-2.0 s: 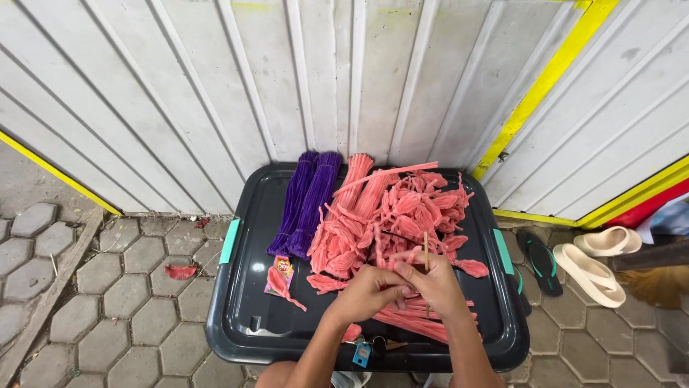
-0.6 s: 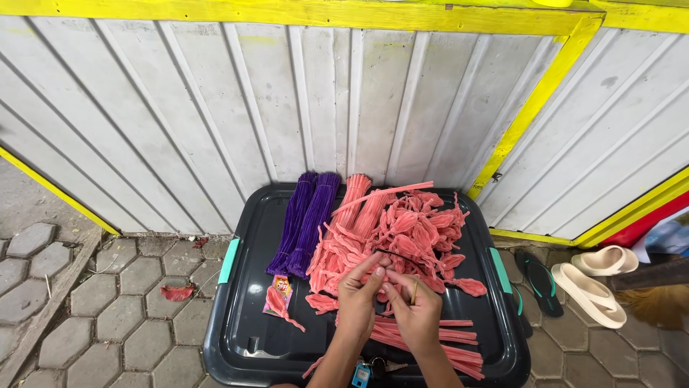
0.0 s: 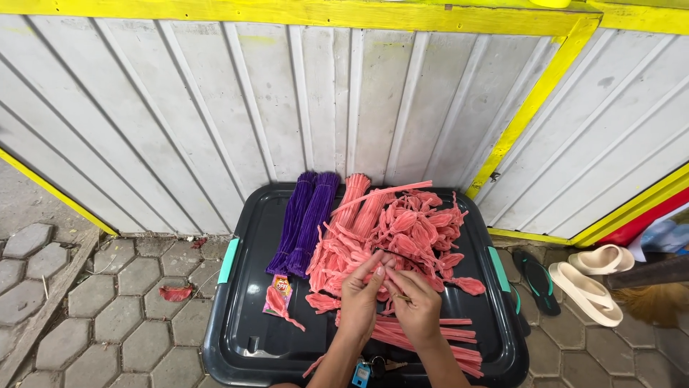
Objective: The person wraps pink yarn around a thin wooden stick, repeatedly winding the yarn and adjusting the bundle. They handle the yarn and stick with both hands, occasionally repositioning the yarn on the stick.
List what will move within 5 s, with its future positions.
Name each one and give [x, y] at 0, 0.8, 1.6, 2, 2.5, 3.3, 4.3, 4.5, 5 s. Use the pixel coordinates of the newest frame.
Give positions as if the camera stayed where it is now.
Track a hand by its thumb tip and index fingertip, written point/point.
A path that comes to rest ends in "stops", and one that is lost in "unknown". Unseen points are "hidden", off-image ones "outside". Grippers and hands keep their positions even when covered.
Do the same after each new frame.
thin wooden stick: hidden hidden [405, 294] [435, 282] [417, 286] [423, 293] stops
pink pipe-cleaner petal: [384, 276] [380, 272] [392, 272] [391, 285] [392, 308] [392, 276] [384, 274] stops
left hand: [384, 271]/[382, 251] [376, 265]/[377, 248] [386, 273]/[392, 258] [385, 283]/[395, 275] [409, 329]/[418, 321] [406, 284]/[404, 262] [391, 271]/[391, 262] [397, 275]/[395, 264] [398, 274]/[397, 262]
right hand: [386, 282]/[388, 268] [381, 277]/[378, 281] [388, 285]/[386, 302] [421, 267]/[408, 280] [386, 284]/[385, 282] [410, 267]/[406, 269] [398, 275]/[401, 271] stops

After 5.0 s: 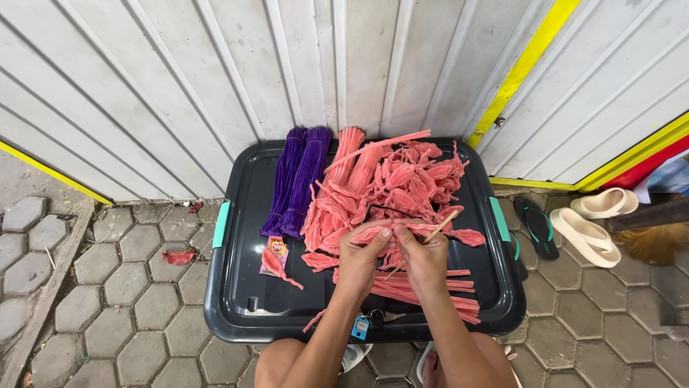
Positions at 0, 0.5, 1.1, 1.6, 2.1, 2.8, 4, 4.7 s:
thin wooden stick: [422, 245] [439, 246] hidden hidden [410, 241] hidden [403, 250] [417, 245]
pink pipe-cleaner petal: [379, 230] [379, 229] [366, 238] [370, 246] [368, 229] [369, 230] [370, 229] [373, 224]
left hand: [391, 229]/[390, 217] [382, 227]/[381, 218] [379, 239]/[379, 235] [377, 251]/[381, 244] [383, 226]/[383, 221] [386, 229]/[379, 226] [356, 215]/[366, 212] [366, 213]/[369, 206]
right hand: [395, 226]/[396, 225] [405, 226]/[409, 228] [378, 238]/[384, 239] [380, 241]/[382, 239] [383, 227]/[386, 227] [387, 237]/[382, 226] [387, 231]/[380, 236] [391, 228]/[392, 224]

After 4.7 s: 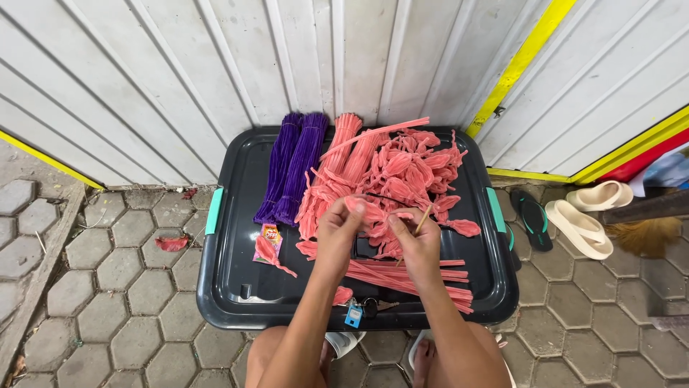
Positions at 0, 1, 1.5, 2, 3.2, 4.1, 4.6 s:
thin wooden stick: [415, 235] [422, 228] [412, 238] [427, 243] [403, 239] [412, 270] [421, 267]
pink pipe-cleaner petal: [370, 213] [381, 213] [390, 210] [401, 218] [372, 219] [325, 210] [332, 222]
left hand: [363, 202]/[366, 195] [396, 230]/[393, 234] [399, 227]/[397, 239] [401, 240]/[399, 254] [366, 208]/[371, 209] [335, 202]/[329, 197] [372, 282]/[370, 277]
right hand: [388, 217]/[389, 214] [391, 222]/[391, 215] [398, 218]/[392, 219] [410, 225]/[407, 229] [377, 232]/[376, 233] [389, 275]/[389, 259] [397, 271]/[400, 269]

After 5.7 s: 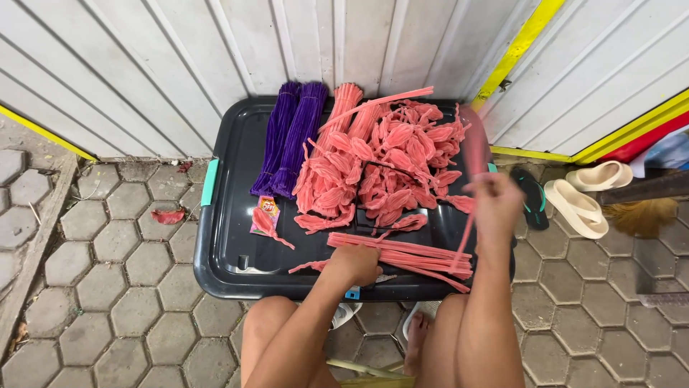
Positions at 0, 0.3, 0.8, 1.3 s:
thin wooden stick: [487, 194] [456, 203] [403, 217] [436, 204]
small bunch of straight pink pipe cleaners: [476, 189] [383, 214] [367, 209] [402, 206]
left hand: [380, 267]/[371, 265] [358, 179]/[375, 181] [325, 172]/[342, 168] [383, 120]/[376, 109]
right hand: [475, 178]/[472, 179] [375, 225]/[374, 224] [377, 216]/[375, 215] [420, 198]/[421, 210]

